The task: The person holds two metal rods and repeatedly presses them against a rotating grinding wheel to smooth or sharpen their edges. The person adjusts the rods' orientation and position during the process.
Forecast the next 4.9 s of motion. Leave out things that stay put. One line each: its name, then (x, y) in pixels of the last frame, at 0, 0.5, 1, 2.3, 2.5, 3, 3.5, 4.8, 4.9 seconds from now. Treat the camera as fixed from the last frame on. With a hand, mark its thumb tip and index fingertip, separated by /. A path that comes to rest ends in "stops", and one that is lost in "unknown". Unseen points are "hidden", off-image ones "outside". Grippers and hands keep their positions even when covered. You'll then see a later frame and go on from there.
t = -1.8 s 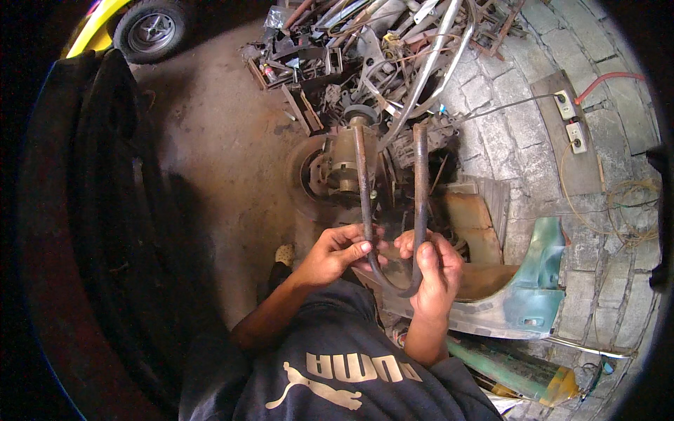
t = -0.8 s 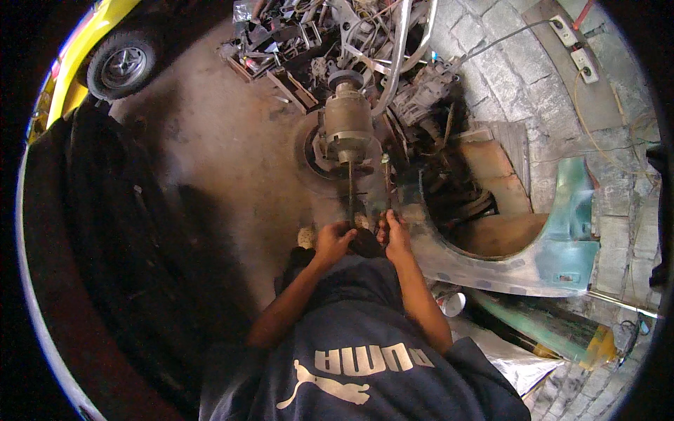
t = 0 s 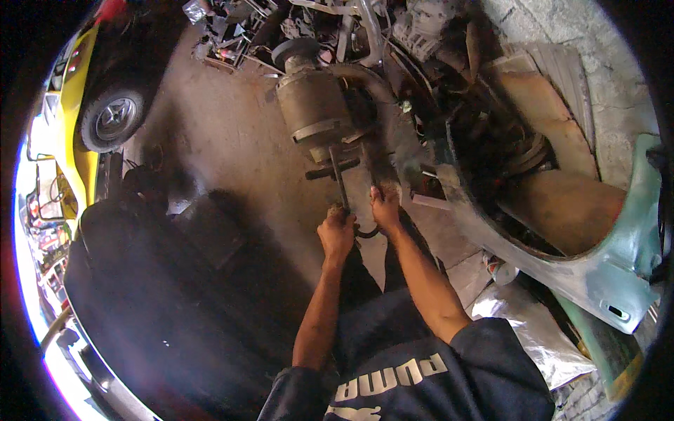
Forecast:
rusty metal U-bolt: (341, 187) (334, 189) (334, 190) (325, 187) (324, 189) (319, 184) (316, 181) (325, 177) (324, 176)
left hand: (354, 216)/(348, 212) (348, 214)/(343, 210) (348, 217)/(341, 215) (342, 219)/(333, 222) (342, 219)/(332, 222) (334, 218)/(322, 220) (325, 213)/(314, 214) (340, 207)/(332, 209) (336, 205)/(330, 209)
right hand: (373, 185)/(373, 197) (358, 195)/(358, 199) (359, 196)/(360, 199) (354, 194)/(360, 191) (353, 196)/(354, 197) (350, 192)/(352, 193) (354, 184)/(353, 185) (353, 179)/(352, 180) (355, 177)/(353, 178)

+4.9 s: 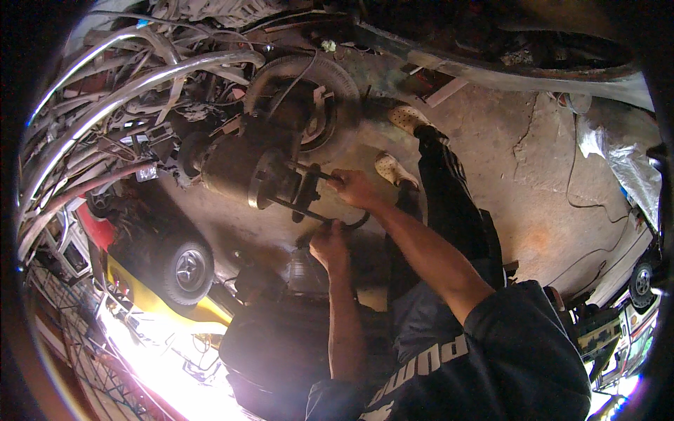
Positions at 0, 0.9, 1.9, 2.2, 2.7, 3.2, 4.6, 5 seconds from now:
rusty metal U-bolt: (303, 212) (309, 215) (315, 220) (317, 222) (319, 225) (318, 226) (310, 263) (314, 261)
left hand: (337, 221)/(338, 224) (343, 223)/(340, 226) (350, 233)/(348, 239) (354, 236)/(352, 239) (356, 241)/(350, 243) (355, 240)/(350, 241) (348, 280)/(345, 276) (350, 273)/(346, 268)
right hand: (327, 182)/(331, 180) (334, 184)/(338, 184) (341, 192)/(347, 191) (345, 200)/(349, 192) (350, 200)/(353, 196) (345, 205)/(346, 198) (339, 241)/(344, 242) (343, 234)/(346, 239)

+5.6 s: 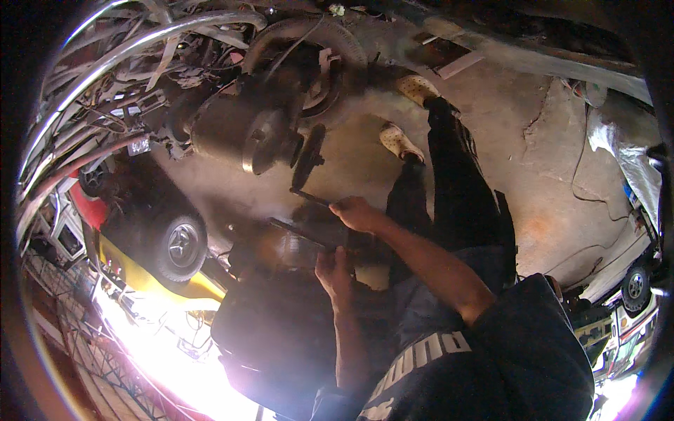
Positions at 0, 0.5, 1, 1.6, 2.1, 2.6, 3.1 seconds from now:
rusty metal U-bolt: (302, 235) (298, 229) (301, 219) (303, 211) (299, 219) (294, 223) (290, 231)
left hand: (340, 248)/(340, 246) (340, 244)/(338, 243) (335, 234)/(332, 233) (339, 225)/(335, 224) (336, 230)/(332, 227) (329, 236)/(328, 235) (323, 242)/(325, 238)
right hand: (330, 207)/(335, 211) (328, 206)/(332, 211) (325, 204)/(337, 217) (323, 216)/(335, 210) (320, 213)/(331, 210) (314, 208)/(328, 209) (311, 207)/(326, 206)

